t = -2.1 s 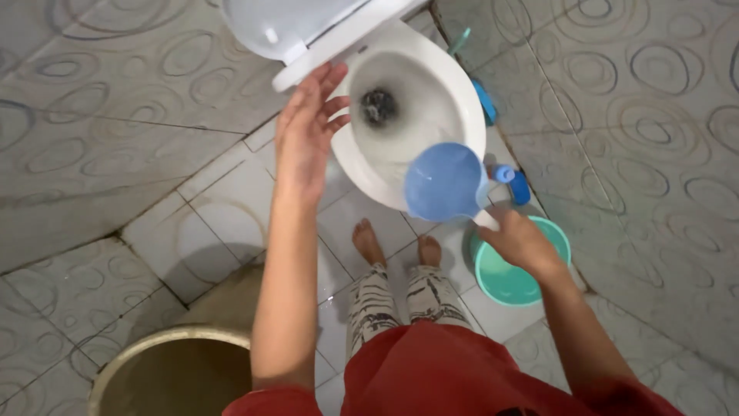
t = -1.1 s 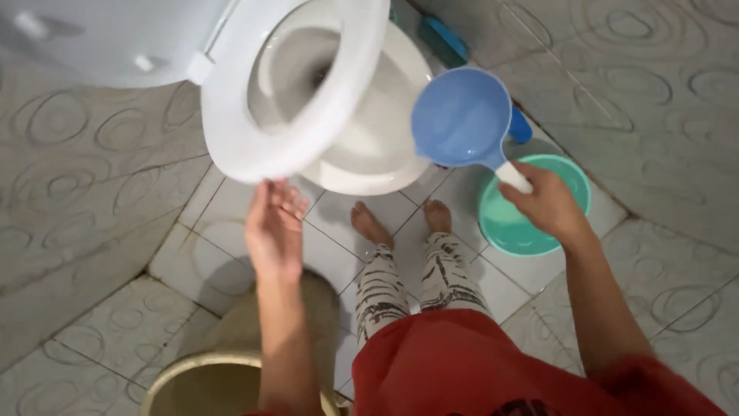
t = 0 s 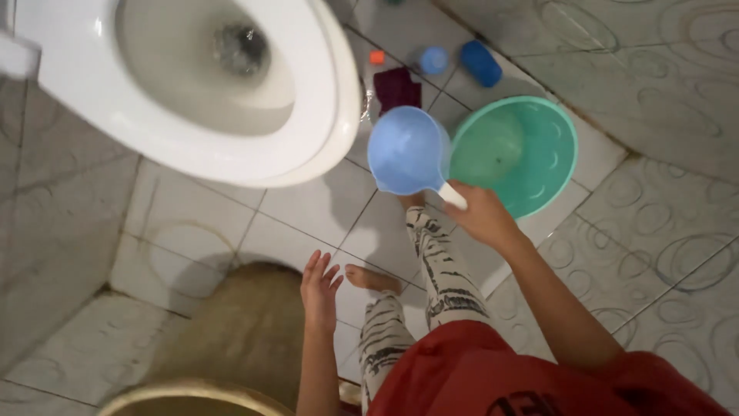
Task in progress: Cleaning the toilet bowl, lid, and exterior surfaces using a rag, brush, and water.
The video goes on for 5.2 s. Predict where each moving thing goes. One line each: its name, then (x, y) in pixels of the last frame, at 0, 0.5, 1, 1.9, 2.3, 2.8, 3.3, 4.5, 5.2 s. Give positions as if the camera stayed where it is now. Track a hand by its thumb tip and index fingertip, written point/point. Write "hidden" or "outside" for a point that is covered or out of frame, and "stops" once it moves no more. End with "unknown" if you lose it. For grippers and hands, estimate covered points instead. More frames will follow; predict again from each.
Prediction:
blue water dipper with white handle: (409, 151) (335, 239) (289, 298) (188, 290) (150, 288) (123, 279) (118, 279) (162, 328) (162, 328)
left hand: (320, 262)/(318, 252) (289, 316)/(287, 306) (282, 324)/(276, 316) (278, 316)/(273, 309) (253, 302)/(251, 295) (219, 287)/(220, 282) (175, 293)/(179, 284) outside outside
right hand: (444, 205)/(447, 178) (380, 289)/(381, 267) (329, 294)/(327, 291) (239, 274)/(242, 262) (214, 283)/(202, 265) (185, 269)/(167, 258) (177, 265)/(160, 254) (214, 415)/(160, 361) outside

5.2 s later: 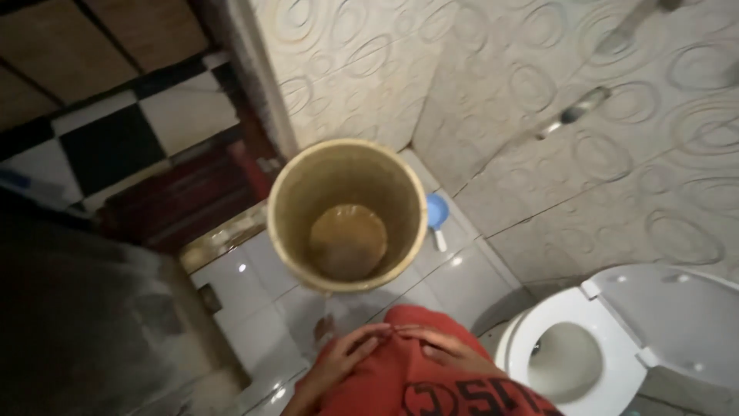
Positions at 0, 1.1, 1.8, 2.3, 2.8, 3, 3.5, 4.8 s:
white toilet lid: (676, 318) (676, 318) (676, 318) (676, 318) (676, 318) (642, 266) (645, 273) (530, 343)
left hand: (377, 344)/(388, 329) (342, 291)/(345, 285) (451, 338)/(455, 333) (513, 296)/(510, 288) (543, 254)/(540, 251) (534, 244)/(538, 254) (548, 242)/(546, 248) (458, 344)/(456, 345)
right hand: (425, 351)/(403, 334) (449, 303)/(458, 285) unknown

